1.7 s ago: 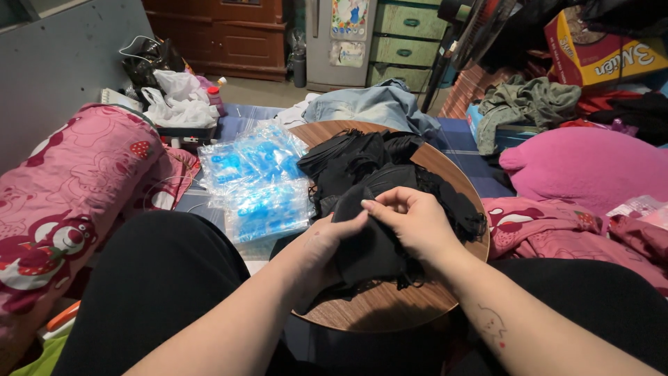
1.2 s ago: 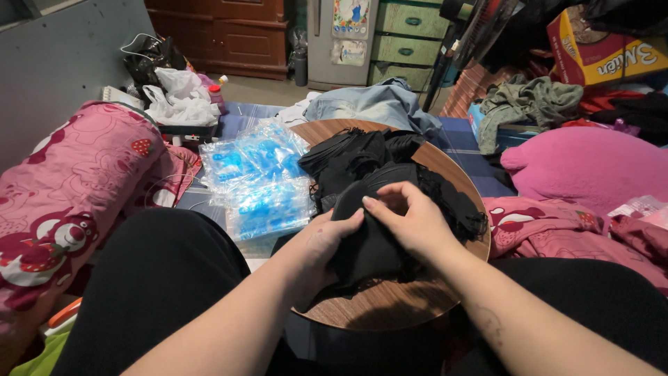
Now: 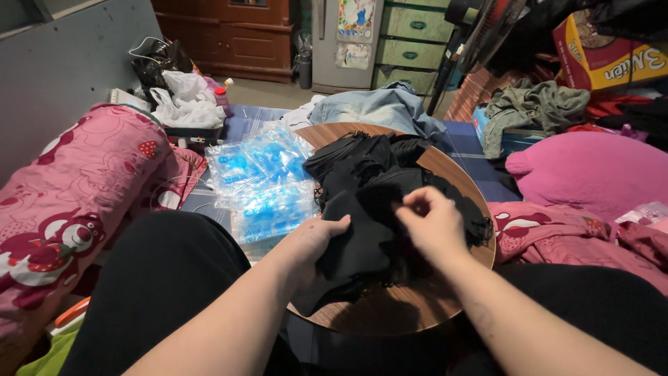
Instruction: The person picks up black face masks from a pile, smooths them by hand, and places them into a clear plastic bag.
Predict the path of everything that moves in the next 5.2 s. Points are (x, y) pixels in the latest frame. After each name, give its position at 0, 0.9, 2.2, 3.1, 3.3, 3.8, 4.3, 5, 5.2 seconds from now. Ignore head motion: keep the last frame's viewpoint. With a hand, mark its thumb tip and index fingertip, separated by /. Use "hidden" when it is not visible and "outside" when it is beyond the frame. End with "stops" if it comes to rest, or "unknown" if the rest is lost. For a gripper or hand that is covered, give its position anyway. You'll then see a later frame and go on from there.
stack of black face masks: (355, 240) (350, 233) (368, 240) (357, 235) (355, 236) (353, 230) (365, 234) (372, 241) (372, 241)
left hand: (368, 213)/(347, 219) (355, 192)/(346, 207) (388, 207)/(376, 220) (366, 199)/(345, 212) (371, 199)/(350, 212) (360, 197)/(346, 211) (377, 221)/(361, 215) (384, 216)/(370, 222) (389, 197)/(373, 221)
right hand: (401, 213)/(408, 207) (370, 226)/(365, 218) (367, 210)/(381, 197) (398, 232)/(406, 215) (396, 229)/(403, 216) (376, 213)/(375, 209) (366, 212)/(381, 193) (369, 212)/(375, 207) (370, 211)/(377, 207)

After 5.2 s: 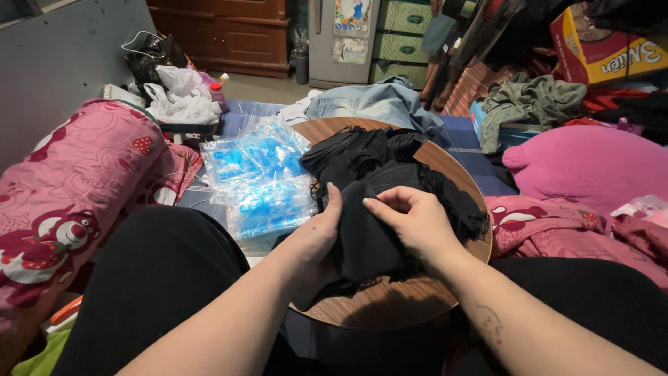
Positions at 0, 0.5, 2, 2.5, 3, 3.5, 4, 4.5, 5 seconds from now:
stack of black face masks: (367, 236) (366, 239) (356, 234) (350, 231) (368, 228) (366, 234) (367, 238) (368, 226) (378, 226)
left hand: (383, 191)/(368, 216) (383, 210)/(372, 224) (358, 203)/(341, 214) (356, 207)/(348, 215) (372, 213)/(352, 212) (372, 188)/(372, 212) (385, 209)/(371, 222) (378, 204)/(363, 218) (317, 208)/(303, 207)
right hand: (366, 206)/(372, 202) (366, 208)/(375, 209) (408, 178)/(415, 173) (372, 213)/(364, 223) (388, 178)/(388, 178) (368, 202)/(373, 200) (369, 205)/(375, 203) (380, 194)/(374, 213) (385, 197)/(384, 212)

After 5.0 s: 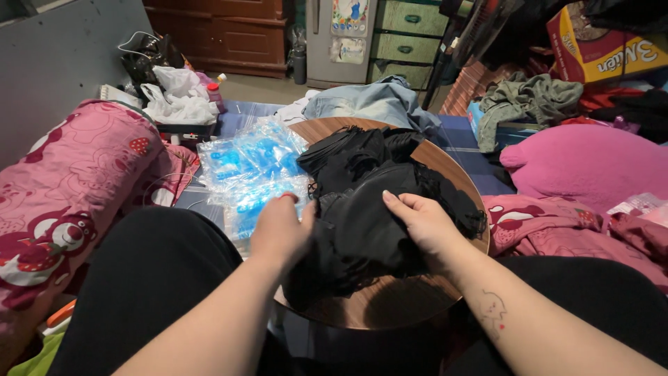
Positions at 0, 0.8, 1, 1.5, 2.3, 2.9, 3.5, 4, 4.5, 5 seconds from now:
stack of black face masks: (374, 226) (376, 227) (375, 229) (376, 230) (375, 229) (349, 249) (354, 247) (358, 242) (366, 219) (336, 257)
clear plastic bag: hidden hidden hidden hidden (284, 195) (315, 209) (320, 223) (324, 220) (304, 176) (318, 168)
bunch of blue-printed plastic bags: (265, 206) (275, 197) (276, 197) (275, 186) (288, 197) (317, 212) (319, 226) (324, 222) (311, 174) (323, 169)
left hand: (314, 208)/(300, 206) (275, 219)/(276, 218) (279, 216)/(277, 215) (282, 209)/(275, 211) (273, 175)/(264, 188) (316, 196)/(313, 214) (281, 237)/(275, 235) (306, 222)/(295, 231) (284, 150)/(275, 170) (339, 174)/(322, 207)
right hand: (381, 196)/(380, 211) (387, 203)/(388, 218) (385, 204)/(386, 219) (386, 206)/(388, 222) (385, 207)/(387, 222) (357, 214)/(352, 226) (366, 223)/(366, 237) (372, 214)/(370, 230) (385, 188)/(380, 199) (345, 238)/(338, 227)

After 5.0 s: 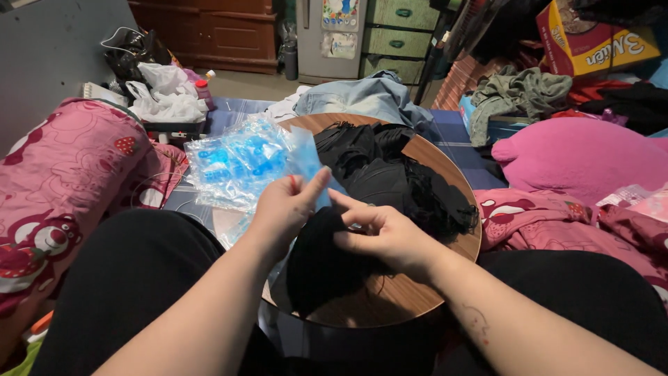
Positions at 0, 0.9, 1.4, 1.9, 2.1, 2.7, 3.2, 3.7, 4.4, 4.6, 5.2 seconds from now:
stack of black face masks: (324, 259) (338, 225) (381, 181) (401, 174) (404, 173) (395, 173) (379, 187) (378, 192) (350, 273) (353, 273) (360, 245)
clear plastic bag: (305, 167) (324, 158) (353, 140) (384, 136) (387, 135) (374, 131) (345, 152) (309, 129) (337, 185) stops
bunch of blue-printed plastic bags: (301, 171) (317, 166) (274, 193) (268, 193) (247, 220) stops
left hand: (327, 172)/(310, 207) (315, 165)/(313, 196) (254, 184)/(230, 179) (213, 179)/(218, 192) (202, 172)/(230, 201) (273, 151)/(277, 164) (327, 184)/(336, 173) (292, 147)/(292, 148) (322, 213)/(317, 219) (327, 217)/(320, 223) (337, 213)/(324, 227)
right hand: (333, 239)/(325, 228) (352, 203)/(354, 190) (407, 161)/(400, 171) (434, 162)/(425, 173) (433, 158)/(421, 169) (424, 158)/(403, 161) (405, 172)/(383, 176) (404, 172)/(383, 176) (347, 248)/(339, 217) (352, 248)/(348, 212) (360, 220)/(365, 216)

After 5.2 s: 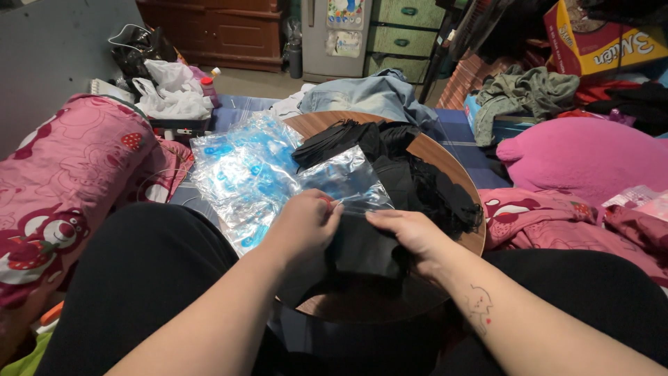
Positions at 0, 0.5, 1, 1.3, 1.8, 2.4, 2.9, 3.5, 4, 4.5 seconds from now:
stack of black face masks: (365, 242) (371, 223) (375, 212) (381, 210) (390, 209) (386, 192) (375, 210) (374, 228) (359, 201) (362, 196)
clear plastic bag: (344, 183) (350, 177) (354, 174) (352, 174) (361, 169) (384, 181) (385, 210) (388, 224) (363, 189) (373, 175)
left hand: (342, 210)/(330, 224) (347, 212)/(340, 219) (354, 211)/(354, 196) (369, 203)/(360, 203) (394, 214)/(401, 200) (430, 258)/(453, 238) (331, 171)/(322, 177) (380, 205)/(361, 206) (331, 172)/(332, 181) (334, 176)/(334, 175)
right hand: (366, 217)/(370, 213) (389, 196)/(382, 206) (381, 200)/(383, 201) (385, 188)/(383, 192) (398, 172)/(400, 179) (417, 182)/(417, 184) (378, 180)/(382, 180) (354, 214)/(365, 215) (436, 155)/(407, 177) (381, 189)/(385, 182)

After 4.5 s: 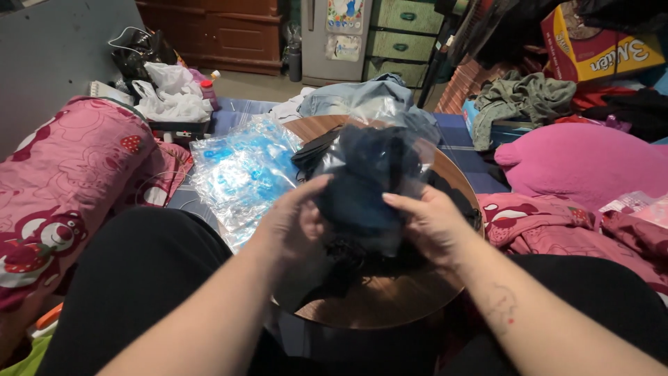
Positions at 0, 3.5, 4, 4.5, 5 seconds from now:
black face mask: hidden (376, 208) (376, 208) (373, 207) (363, 210)
left hand: (334, 181)/(333, 179) (269, 196)/(281, 195) (277, 194)/(289, 198) (318, 216)/(327, 223) (334, 178)/(352, 209)
right hand: (380, 193)/(384, 186) (657, 223)/(662, 197) (389, 232)/(389, 193) (386, 227)/(385, 205) (364, 205)/(365, 200)

